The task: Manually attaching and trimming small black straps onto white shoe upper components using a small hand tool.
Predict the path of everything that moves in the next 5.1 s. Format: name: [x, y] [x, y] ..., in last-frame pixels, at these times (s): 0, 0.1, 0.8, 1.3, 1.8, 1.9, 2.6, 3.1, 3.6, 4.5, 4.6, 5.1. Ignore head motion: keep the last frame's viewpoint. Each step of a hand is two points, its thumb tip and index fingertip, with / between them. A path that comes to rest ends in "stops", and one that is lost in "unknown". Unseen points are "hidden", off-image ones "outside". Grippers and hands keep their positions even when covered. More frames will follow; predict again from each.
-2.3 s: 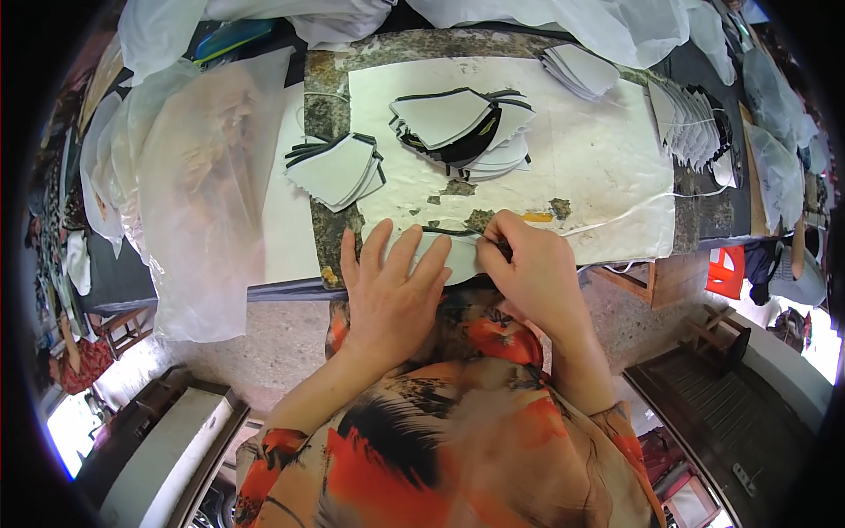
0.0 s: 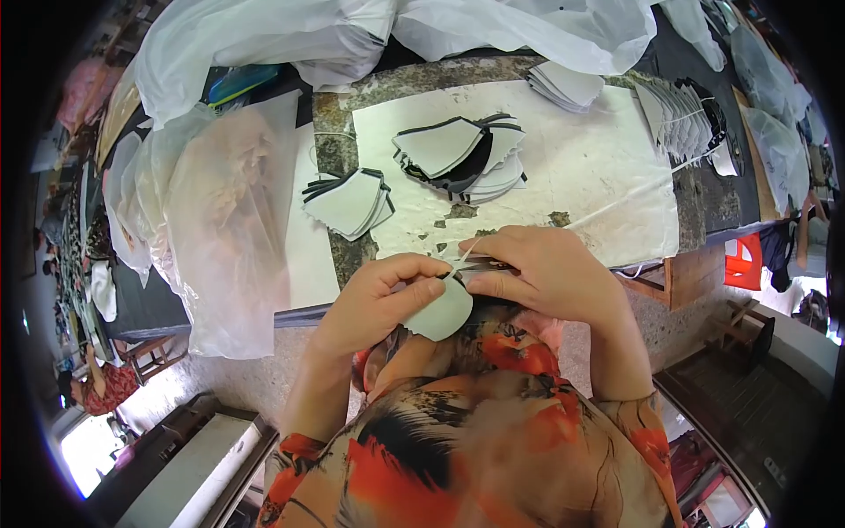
small metal thread snips: [486, 264] [485, 264] [483, 264] [500, 251] [501, 236] [518, 203] [508, 150] [498, 155] [485, 163] [544, 138] [512, 174] [528, 191]
white shoe piece with black strap: [438, 304] [443, 303] [457, 300] [461, 299] [346, 211] stops
white shoe piece with black strap: [438, 145] [438, 145] [438, 145] [438, 145] [438, 145] [438, 145] [451, 149] [459, 153] [455, 170] [429, 175] [444, 185] [448, 233]
white shoe piece with black strap: hidden hidden hidden hidden hidden hidden hidden hidden hidden [442, 186] [457, 169] [473, 219]
left hand: [438, 285]/[446, 277] [440, 285]/[448, 276] [456, 274]/[465, 267] [462, 280]/[472, 269] [406, 151]/[391, 116] [436, 156]/[425, 120] [440, 168]/[432, 131] [471, 156]/[450, 149] [467, 128]/[438, 146] [408, 177]/[410, 199] [429, 188]/[430, 210] [440, 225]/[438, 240]
right hand: [480, 277]/[475, 251] [479, 278]/[476, 253] [473, 280]/[487, 265] [476, 274]/[492, 253] [482, 249]/[477, 238] [490, 211]/[485, 196] [487, 153]/[487, 144] [484, 159]/[485, 149] [473, 168]/[480, 150] [508, 131]/[518, 121] [473, 192]/[482, 176] [498, 217]/[503, 225]

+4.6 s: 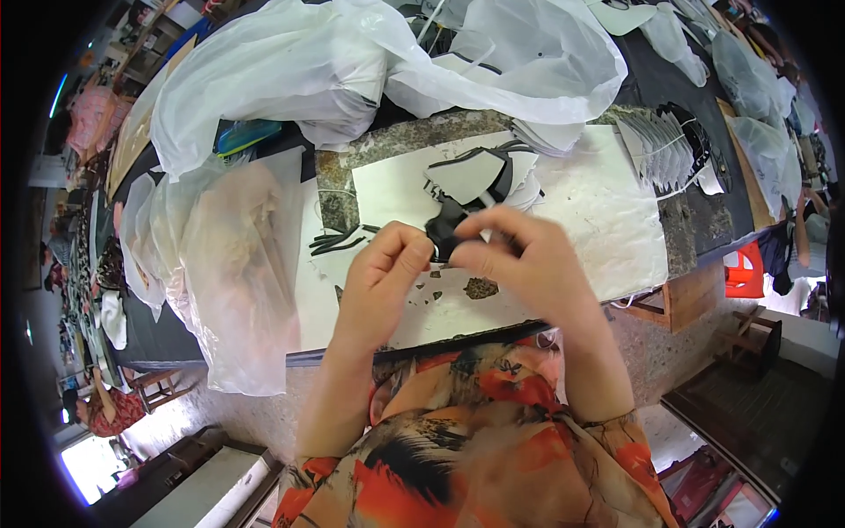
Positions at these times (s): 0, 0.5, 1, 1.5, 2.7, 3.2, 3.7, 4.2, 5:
small metal thread snips: [499, 224] [517, 238] [498, 301] [510, 309] [441, 340] [434, 299] [438, 302] [451, 293] [476, 295]
white shoe piece with black strap: [436, 242] [440, 284] [438, 293] [455, 318] [445, 310] [425, 327] [422, 327] [432, 324] [444, 322]
white shoe piece with black strap: [450, 222] [467, 267] [481, 250] stops
left hand: [424, 241]/[426, 261] [436, 275]/[434, 288] [460, 304]/[453, 296] [441, 323]/[437, 304] [433, 356]/[436, 330] [436, 357]/[437, 332] [432, 349]/[434, 327] [445, 349]/[427, 310] [448, 342]/[435, 310]
right hand: [463, 244]/[473, 228] [489, 264]/[495, 270] [471, 311]/[471, 284] [499, 299]/[493, 287] [431, 344]/[435, 334] [430, 306]/[438, 298] [435, 306]/[445, 300] [449, 297]/[463, 292] [470, 298]/[483, 295]

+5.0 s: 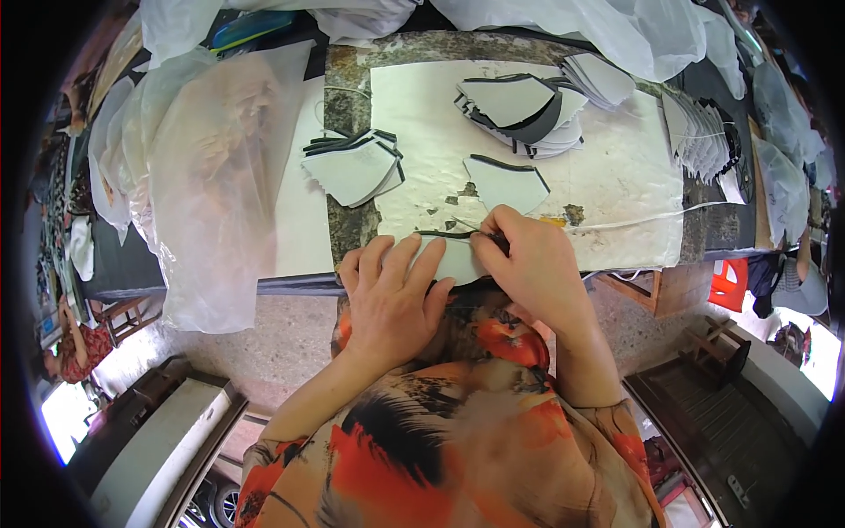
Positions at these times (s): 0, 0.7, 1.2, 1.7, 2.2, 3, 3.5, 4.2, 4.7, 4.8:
small metal thread snips: [486, 234] [492, 229] [499, 230] [531, 232] [507, 248] [469, 222] [472, 223] [485, 227] [487, 224] [490, 223]
left hand: [446, 283]/[438, 243] [441, 281]/[440, 242] [446, 288]/[444, 247] [448, 280]/[443, 239] [443, 277]/[436, 269] [434, 298]/[440, 264] [427, 294]/[435, 262] [444, 286]/[442, 241] [450, 281]/[449, 238] [451, 278]/[450, 236]
right hand: [480, 236]/[493, 236] [487, 235]/[496, 234] [490, 234]/[509, 233] [501, 236]/[511, 237] [473, 259]/[479, 251] [450, 233]/[460, 228] [457, 230]/[468, 226] [479, 231]/[489, 227] [484, 230]/[493, 226] [487, 230]/[495, 227]

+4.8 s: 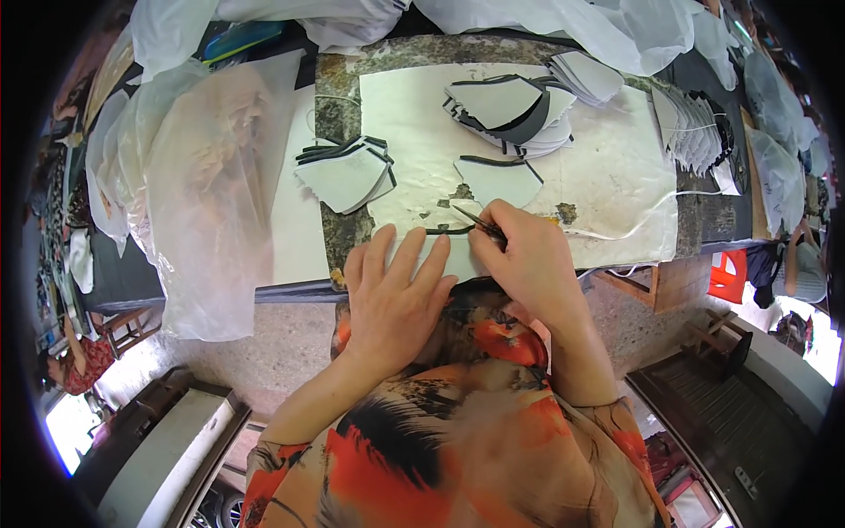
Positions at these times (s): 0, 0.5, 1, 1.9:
small metal thread snips: [483, 224] [501, 219] [496, 220] [497, 233]
white shoe piece with black strap: [450, 255] [463, 255] [460, 253] [424, 272]
left hand: [447, 281]/[444, 239] [445, 282]/[459, 238] [446, 279]/[445, 229] [430, 256]/[427, 255]
right hand: [480, 232]/[489, 228] [497, 226]/[504, 222] [493, 226]/[504, 217] [499, 264]/[482, 248]

